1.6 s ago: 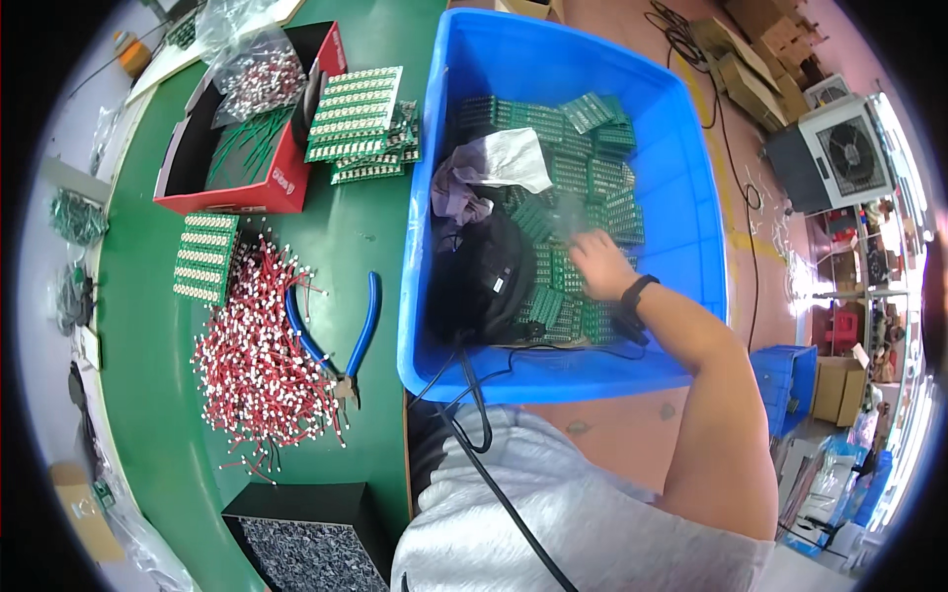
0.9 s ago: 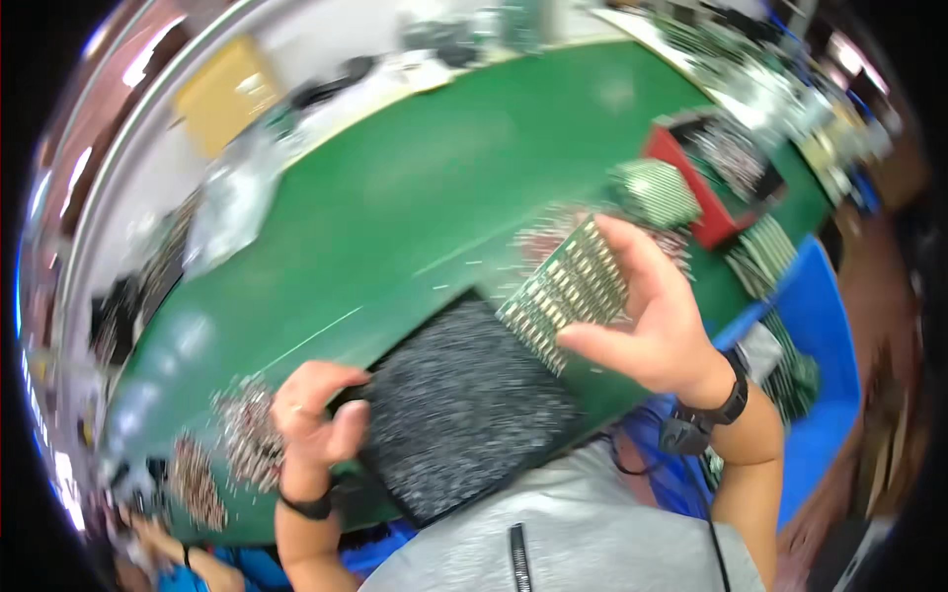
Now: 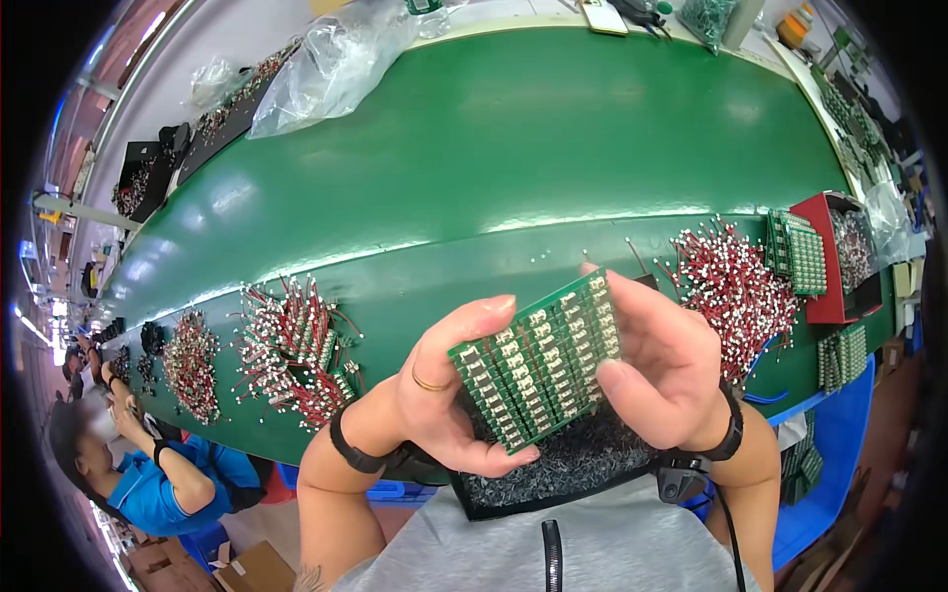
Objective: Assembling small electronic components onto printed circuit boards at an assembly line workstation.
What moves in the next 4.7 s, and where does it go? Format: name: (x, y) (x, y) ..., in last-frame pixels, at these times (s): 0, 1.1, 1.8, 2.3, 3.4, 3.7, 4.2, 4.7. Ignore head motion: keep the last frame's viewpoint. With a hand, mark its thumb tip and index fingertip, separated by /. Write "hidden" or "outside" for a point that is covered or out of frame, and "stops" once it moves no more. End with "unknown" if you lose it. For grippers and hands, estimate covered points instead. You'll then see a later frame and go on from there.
green circuit board panel with white connectors: (539, 360) (536, 397) (517, 392) (524, 405) (520, 399) (520, 399) (528, 413) (536, 418)
left hand: (504, 455)/(486, 319) (550, 419)/(555, 379) (540, 421)/(520, 363) (534, 437)/(538, 383) (517, 411)/(523, 381) (509, 418)/(524, 374) (524, 433)/(540, 390) (526, 431)/(556, 393)
right hand: (610, 369)/(590, 269) (570, 372)/(574, 351) (581, 362)/(585, 351) (579, 367)/(591, 349) (572, 393)/(579, 385) (565, 395)/(576, 384) (572, 388)/(588, 382) (577, 385)/(592, 375)

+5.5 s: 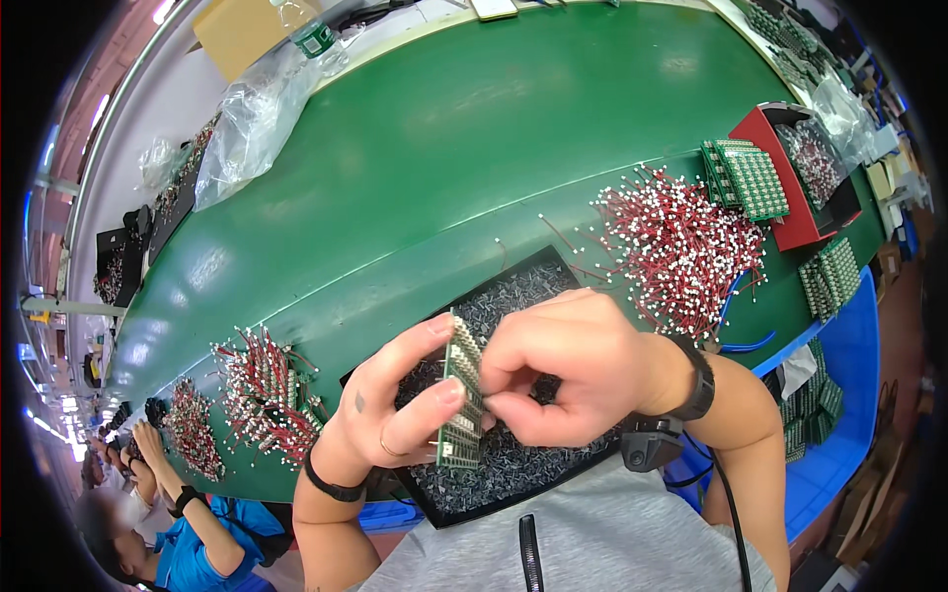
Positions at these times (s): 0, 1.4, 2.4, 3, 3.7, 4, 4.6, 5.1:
green circuit board panel with white connectors: (461, 394) (444, 395) (430, 382) (432, 378) (455, 384) (453, 380) (454, 369) (451, 371)
left hand: (468, 420)/(464, 381) (428, 408)/(415, 327) (392, 378)/(371, 304) (394, 386)/(388, 304) (457, 397)/(435, 357) (463, 394)/(440, 355) (462, 374)/(480, 375) (459, 374)/(473, 374)
right hand: (492, 395)/(507, 386) (490, 406)/(502, 394) (494, 418)/(500, 405) (494, 414)/(500, 402) (497, 417)/(506, 405) (497, 421)/(502, 405) (503, 425)/(508, 419) (501, 420)/(510, 417)

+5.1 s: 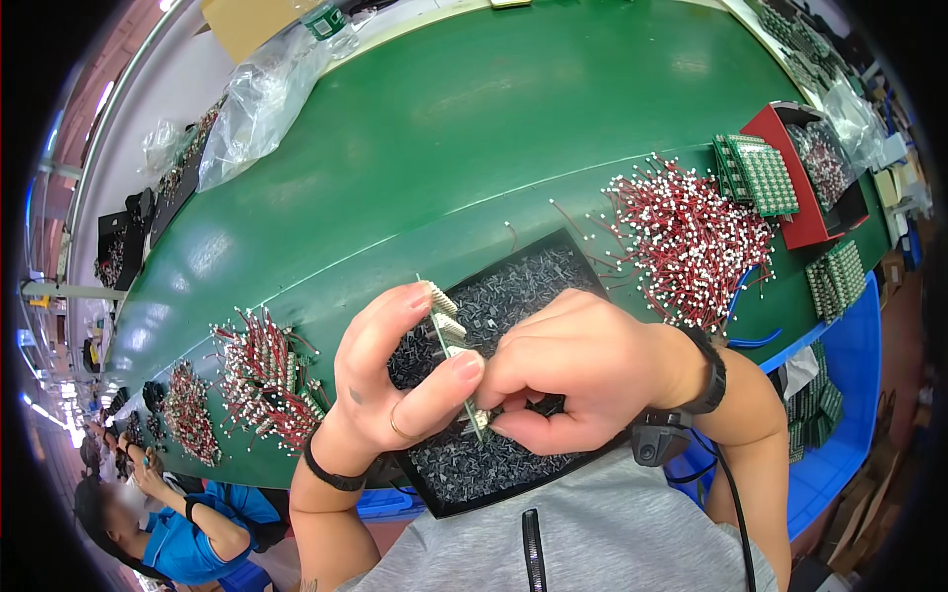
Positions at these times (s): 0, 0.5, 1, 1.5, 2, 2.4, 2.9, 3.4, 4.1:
green circuit board panel with white connectors: (456, 355) (445, 354) (452, 351) (433, 363) (429, 363) (418, 364) (428, 352) (414, 340) (457, 358)
left hand: (464, 359)/(480, 358) (463, 364)/(455, 350) (460, 356)/(467, 351) (435, 359)/(417, 342) (407, 370)/(377, 301) (328, 359)/(386, 281) (379, 367)/(369, 279) (469, 367)/(364, 297) (486, 407)/(265, 329)
right hand: (508, 407)/(518, 403) (503, 409)/(514, 399) (504, 404)/(514, 399) (498, 414)/(509, 402) (496, 420)/(512, 404) (499, 415)/(516, 399) (496, 426)/(505, 410) (501, 416)/(511, 404) (515, 389)/(522, 340)

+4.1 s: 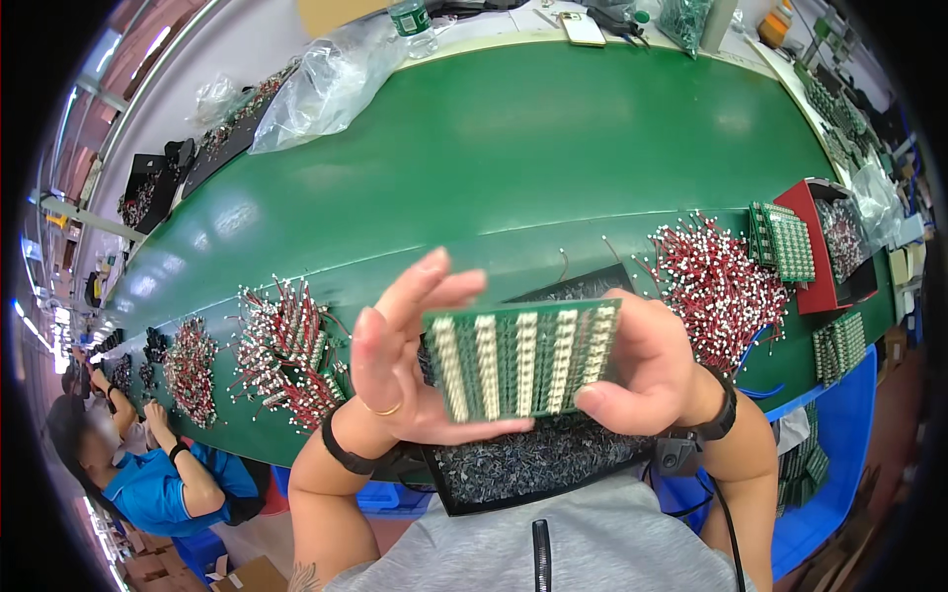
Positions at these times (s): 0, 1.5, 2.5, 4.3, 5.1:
green circuit board panel with white connectors: (521, 360) (517, 432) (488, 452) (496, 458) (501, 459)
left hand: (526, 413)/(363, 295) (521, 433)/(500, 370) (450, 425)/(470, 345) (504, 437)/(494, 393) (486, 446)/(495, 394)
right hand: (564, 397)/(576, 354) (539, 404)/(553, 391) (549, 413)/(557, 395) (552, 405)/(567, 392) (547, 411)/(556, 396)

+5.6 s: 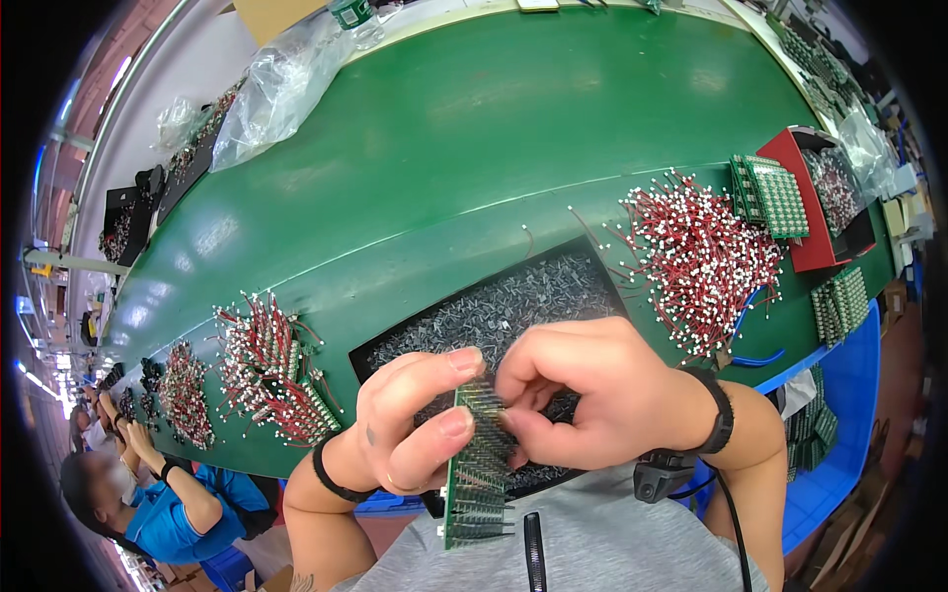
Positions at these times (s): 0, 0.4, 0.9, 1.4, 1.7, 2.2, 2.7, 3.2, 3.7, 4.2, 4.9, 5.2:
green circuit board panel with white connectors: (477, 463) (476, 463) (481, 469) (480, 469) (477, 468) (483, 468) (479, 462) (478, 464) (484, 449) (492, 448) (483, 441) (475, 445)
left hand: (465, 451)/(461, 399) (466, 459)/(461, 409) (473, 466)/(467, 417) (481, 461)/(470, 409) (485, 462)/(472, 407) (494, 458)/(476, 400) (496, 457)/(474, 397) (498, 455)/(472, 392) (507, 440)/(490, 386) (506, 427)/(502, 397) (460, 417)/(479, 382) (495, 435)/(470, 377)
right hand: (508, 413)/(519, 386) (508, 418)/(519, 392) (512, 420)/(519, 395) (515, 413)/(515, 390) (514, 416)/(518, 386) (509, 406)/(514, 384) (511, 404)/(521, 381) (509, 389)/(515, 369) (512, 417)/(520, 394) stops

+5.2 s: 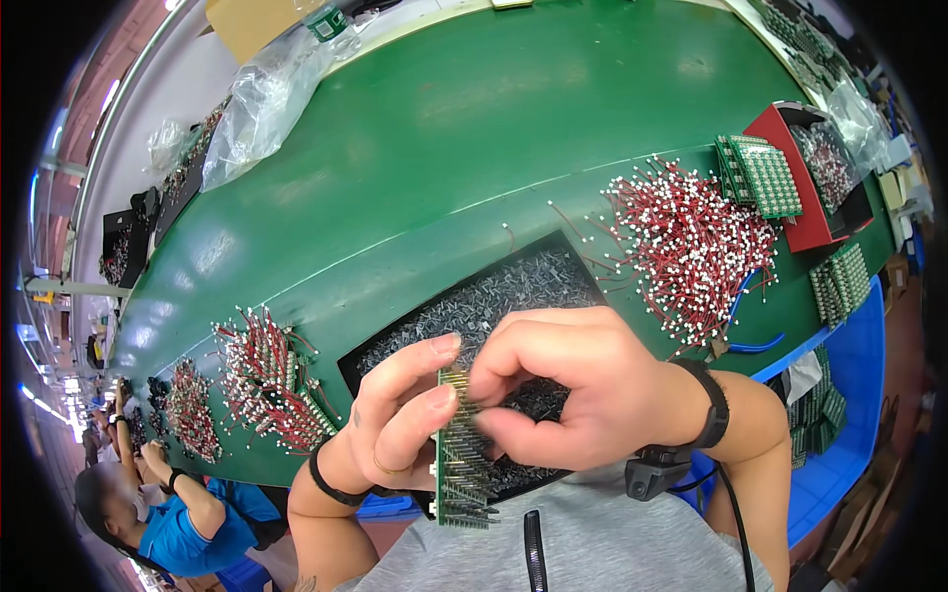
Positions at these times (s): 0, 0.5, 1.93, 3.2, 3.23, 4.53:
green circuit board panel with white connectors: (461, 447) (459, 449) (442, 448) (437, 446) stops
left hand: (484, 436)/(448, 380) (479, 440)/(444, 380) (466, 427)/(424, 377) (450, 411)/(416, 376) (450, 411)/(416, 376) (415, 403)/(401, 372)

